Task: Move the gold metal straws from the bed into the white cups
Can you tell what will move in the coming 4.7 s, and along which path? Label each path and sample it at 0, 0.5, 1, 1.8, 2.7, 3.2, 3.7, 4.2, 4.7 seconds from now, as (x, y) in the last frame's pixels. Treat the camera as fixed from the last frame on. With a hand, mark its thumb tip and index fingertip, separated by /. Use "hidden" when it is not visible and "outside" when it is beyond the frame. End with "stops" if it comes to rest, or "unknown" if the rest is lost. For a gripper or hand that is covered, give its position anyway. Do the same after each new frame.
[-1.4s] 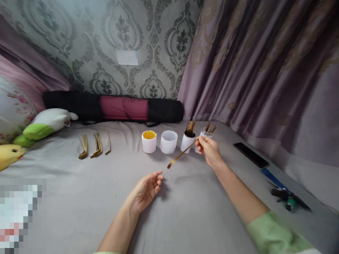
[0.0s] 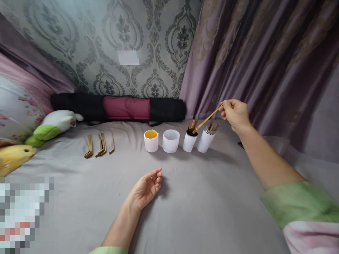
gold metal straw: (208, 119) (203, 122) (200, 126) (196, 129) (194, 129) (194, 129) hidden hidden hidden
right hand: (223, 99)/(221, 104) (212, 104)/(211, 108) (207, 111)/(205, 114) (201, 119)/(198, 122) (200, 120)/(197, 123) (201, 119)/(199, 122) (204, 116)/(201, 119) (202, 115)/(200, 119) (180, 140)/(179, 145)

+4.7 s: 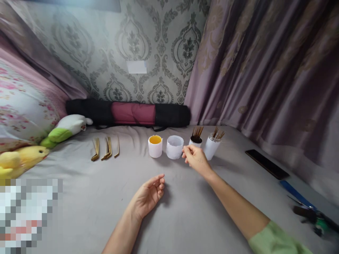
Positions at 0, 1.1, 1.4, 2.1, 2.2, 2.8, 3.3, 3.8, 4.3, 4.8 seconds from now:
left hand: (160, 179)/(163, 175) (159, 175)/(162, 173) (153, 168)/(154, 168) (124, 152)/(124, 152) (121, 151)/(121, 152) (116, 153)/(116, 152) (117, 154)/(118, 153) (117, 155)/(119, 154) stops
right hand: (184, 147)/(182, 152) (169, 164)/(168, 171) stops

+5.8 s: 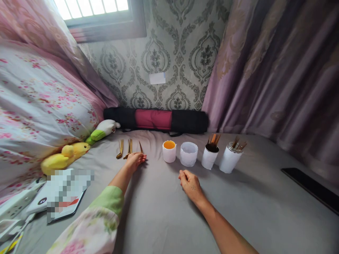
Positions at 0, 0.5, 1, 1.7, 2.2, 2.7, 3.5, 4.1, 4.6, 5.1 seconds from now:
gold metal straw: (141, 149) (144, 152) (147, 156) (157, 158) (166, 160) (174, 162) (182, 171) (181, 173) stops
left hand: (144, 155)/(143, 153) (148, 160)/(149, 156) (153, 166)/(153, 162) (166, 180)/(166, 174) (170, 187)/(172, 180) (171, 192)/(174, 185) (170, 195)/(176, 193) (175, 196)/(178, 194) (174, 194)/(175, 191) (172, 194)/(174, 190)
right hand: (181, 172)/(180, 179) (181, 172)/(179, 179) (182, 172)/(179, 179) (181, 173)/(179, 180) (181, 174)/(178, 180) (180, 175)/(174, 179) stops

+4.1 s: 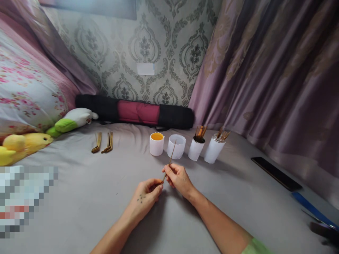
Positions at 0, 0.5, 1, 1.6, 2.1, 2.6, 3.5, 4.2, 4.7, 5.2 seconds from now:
gold metal straw: (170, 162) (170, 163) (170, 165) (171, 165) (170, 166) (167, 168) (164, 167) (167, 162) (195, 140) (217, 126)
left hand: (165, 185)/(166, 184) (164, 183)/(164, 182) (160, 184)/(162, 180) (158, 183)/(160, 179) (154, 180)/(156, 176) (152, 178)/(153, 176) (147, 177)/(149, 175) (147, 178)/(149, 175) (144, 175)/(145, 172) (143, 176)/(145, 172)
right hand: (166, 166)/(163, 172) (167, 165)/(164, 171) (168, 165)/(164, 171) (170, 165)/(167, 168) (180, 157)/(174, 161) (185, 156)/(179, 158) (186, 154)/(182, 156) (185, 145)/(184, 148) (217, 124)/(214, 128) (241, 112)/(234, 117)

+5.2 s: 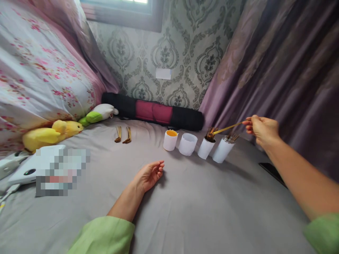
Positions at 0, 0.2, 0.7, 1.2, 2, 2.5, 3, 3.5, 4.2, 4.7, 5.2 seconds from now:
gold metal straw: (229, 128) (228, 128) (224, 130) (217, 137) (213, 138) hidden hidden hidden hidden hidden hidden
left hand: (162, 164)/(163, 161) (162, 164)/(163, 162) (162, 164)/(163, 161) (162, 163)/(163, 161) (162, 163)/(163, 161) (162, 163)/(163, 161) (161, 162)/(162, 160) (161, 162)/(162, 160) (162, 163)/(163, 160) (153, 152)/(153, 152) (134, 144)/(134, 144)
right hand: (252, 116)/(246, 120) (252, 115)/(244, 119) (239, 117)/(234, 120) (224, 124)/(223, 127) (217, 130)/(216, 133) (220, 128)/(218, 131) (222, 128)/(217, 130) (202, 139)/(200, 144) (184, 155)/(182, 162) stops

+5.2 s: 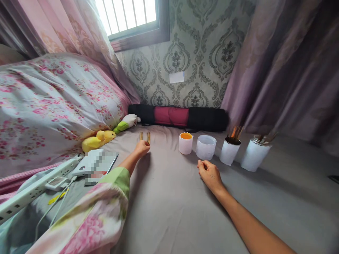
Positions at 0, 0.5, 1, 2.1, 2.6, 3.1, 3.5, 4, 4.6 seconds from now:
gold metal straw: hidden hidden hidden hidden (149, 136) (153, 138) (157, 141) (167, 148) (176, 149)

